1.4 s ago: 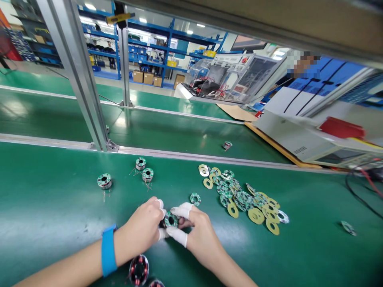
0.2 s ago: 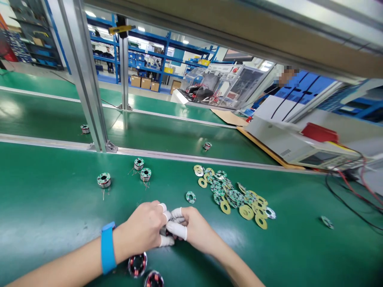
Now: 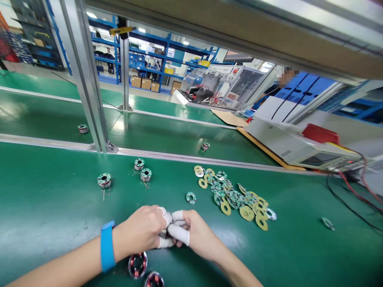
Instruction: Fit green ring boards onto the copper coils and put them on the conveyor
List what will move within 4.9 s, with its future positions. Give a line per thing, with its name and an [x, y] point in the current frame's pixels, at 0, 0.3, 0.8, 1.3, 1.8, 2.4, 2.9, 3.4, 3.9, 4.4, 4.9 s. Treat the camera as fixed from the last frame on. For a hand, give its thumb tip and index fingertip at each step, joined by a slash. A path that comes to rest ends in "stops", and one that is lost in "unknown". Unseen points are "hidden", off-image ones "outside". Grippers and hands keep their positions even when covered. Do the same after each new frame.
copper coil: [166, 232] [165, 231] [162, 216] [161, 217] [161, 218] [161, 219] [161, 216] [166, 216] [164, 214] stops
green ring board: [172, 227] [171, 231] [190, 220] hidden hidden hidden [187, 223] [174, 206] [182, 202] [167, 212] [166, 212]
left hand: [174, 242]/[164, 232] [172, 244]/[162, 234] [164, 234]/[172, 208] [161, 210]/[157, 215] [158, 209]/[157, 217] [160, 206]/[157, 215] [157, 230]/[164, 208] [168, 207]/[164, 218] [170, 231]/[160, 208] [168, 226]/[157, 213] [165, 222]/[157, 213]
right hand: [165, 232]/[170, 237] [169, 233]/[170, 241] [182, 216]/[188, 220] [165, 210]/[166, 210] [166, 211]/[165, 215] [166, 212]/[165, 218] [189, 228]/[179, 223] [172, 206]/[170, 200] [179, 211]/[176, 201] [168, 219]/[164, 204] [167, 217]/[162, 205]

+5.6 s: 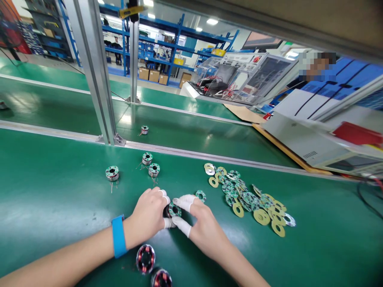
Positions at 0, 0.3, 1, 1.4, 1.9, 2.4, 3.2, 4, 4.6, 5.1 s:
copper coil: [169, 211] [170, 212] [176, 214] [176, 215] [176, 213] [176, 214] [172, 214] stops
left hand: [176, 219]/[165, 212] [172, 224]/[166, 210] [172, 223]/[168, 229] [172, 223]/[163, 230] [166, 216]/[167, 225] [171, 222]/[161, 230] [178, 225]/[167, 216] [178, 223]/[168, 216] [174, 226]/[167, 206] [170, 219]/[167, 210]

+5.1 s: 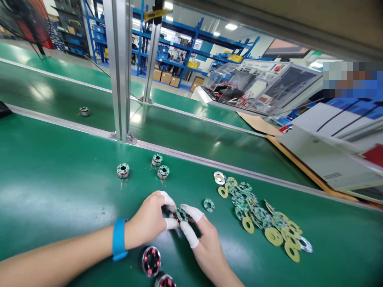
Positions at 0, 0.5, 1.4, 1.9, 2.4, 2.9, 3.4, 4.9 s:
left hand: [176, 224]/[174, 214] [175, 221]/[178, 219] [171, 223]/[171, 223] [171, 221]/[172, 221] [170, 220]/[168, 219] [169, 219]/[171, 209] [175, 230]/[174, 215] [176, 228]/[172, 214]
right hand: [182, 220]/[179, 208] [182, 219]/[179, 207] [177, 219]/[172, 206] stops

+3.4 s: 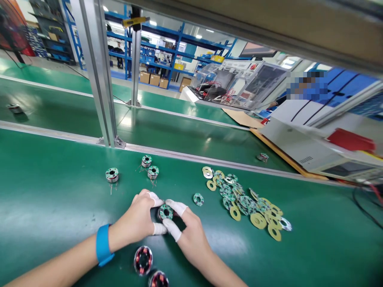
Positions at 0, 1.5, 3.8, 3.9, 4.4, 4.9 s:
green ring board: [166, 211] [166, 213] hidden [196, 207] hidden hidden
left hand: [167, 227]/[166, 213] [168, 226]/[164, 212] [165, 240]/[167, 217] [163, 236]/[169, 212] [142, 211]/[155, 199] [158, 211]/[153, 216]

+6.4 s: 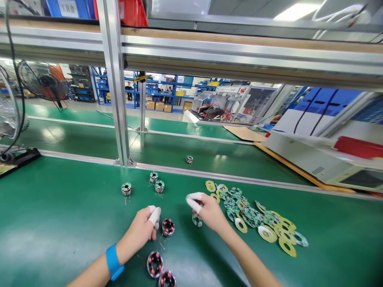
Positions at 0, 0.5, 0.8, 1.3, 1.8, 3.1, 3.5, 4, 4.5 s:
green ring board: [197, 220] [196, 218] [185, 215] [166, 209] [170, 214] [166, 218] stops
left hand: [163, 210]/[159, 224] [171, 237]/[168, 221] [164, 213]/[163, 211] [164, 208]/[161, 218] [169, 236]/[162, 222] [172, 228]/[161, 224] [172, 229]/[161, 225] stops
right hand: [188, 202]/[183, 204] [202, 224]/[190, 214] [186, 214]/[182, 208] [166, 217]/[163, 205] [168, 223]/[165, 212] [167, 228]/[161, 216] [167, 227]/[162, 221] stops

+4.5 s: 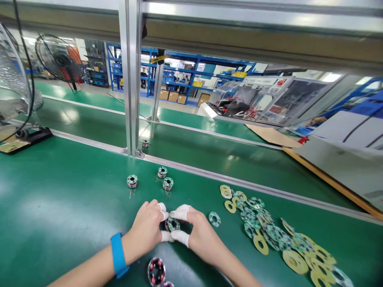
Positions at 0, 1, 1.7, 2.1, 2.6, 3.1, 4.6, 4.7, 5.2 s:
copper coil: [170, 226] [172, 226] [169, 225] [169, 226] [170, 228] [175, 228] [174, 171] [172, 170] [174, 149]
green ring board: [173, 224] [172, 223] [172, 223] [172, 224] [172, 226] [174, 223] [174, 169] [172, 168] [174, 148]
group of coils with green boards: [165, 178] [165, 178] [165, 178] [165, 178] [165, 178] [165, 178] [166, 178] [167, 175] [170, 152]
left hand: [179, 235]/[165, 226] [171, 236]/[171, 215] [176, 236]/[176, 222] [178, 236]/[174, 224] [170, 235]/[176, 217] [168, 238]/[167, 244] [156, 191]/[165, 163] [162, 186]/[168, 166] [167, 160]/[168, 153]
right hand: [171, 233]/[165, 223] [173, 237]/[168, 213] [177, 218]/[176, 223] [176, 217]/[176, 225] [183, 221]/[178, 213] [176, 232]/[171, 219] [174, 191]/[178, 166] [167, 189]/[172, 162] [170, 162]/[172, 151]

